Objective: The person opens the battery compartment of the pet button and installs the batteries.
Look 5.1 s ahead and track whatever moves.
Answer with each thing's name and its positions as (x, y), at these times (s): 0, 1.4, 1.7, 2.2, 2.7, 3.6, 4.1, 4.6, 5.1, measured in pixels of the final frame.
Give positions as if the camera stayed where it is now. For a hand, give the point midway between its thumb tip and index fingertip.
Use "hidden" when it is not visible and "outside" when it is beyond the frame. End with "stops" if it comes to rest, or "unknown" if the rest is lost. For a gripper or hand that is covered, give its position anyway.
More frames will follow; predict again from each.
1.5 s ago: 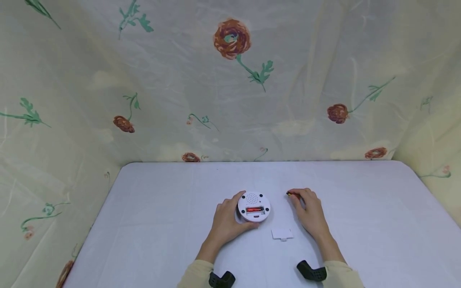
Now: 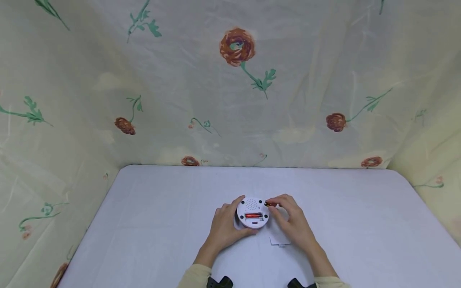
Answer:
red and black battery: (271, 204) (260, 212) (259, 213) (257, 215) (253, 218) (259, 220) stops
right hand: (274, 201) (263, 209) (261, 209) (259, 211) (260, 204) stops

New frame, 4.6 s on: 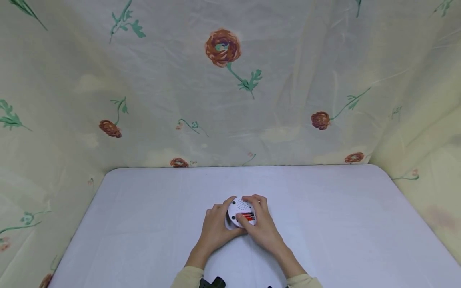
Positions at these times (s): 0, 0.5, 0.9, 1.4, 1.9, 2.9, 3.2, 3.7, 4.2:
right hand: (247, 202) (247, 203) (247, 203) (247, 203) (247, 203) (270, 217) (270, 228) (273, 230) (272, 232)

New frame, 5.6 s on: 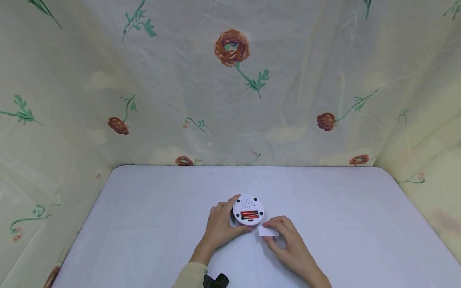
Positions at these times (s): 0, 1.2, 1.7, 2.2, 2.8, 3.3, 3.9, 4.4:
white battery cover: (268, 231) (254, 222) (249, 219) (248, 217) stops
right hand: (269, 226) (259, 220) (256, 219) (255, 217) (256, 217) (255, 215) stops

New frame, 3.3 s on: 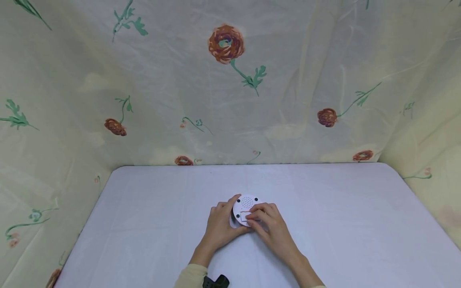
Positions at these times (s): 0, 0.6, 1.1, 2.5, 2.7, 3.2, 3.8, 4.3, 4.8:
right hand: (255, 215) (255, 213) (254, 213) (255, 215) (255, 215) (259, 210) (268, 203) (262, 208) (262, 209)

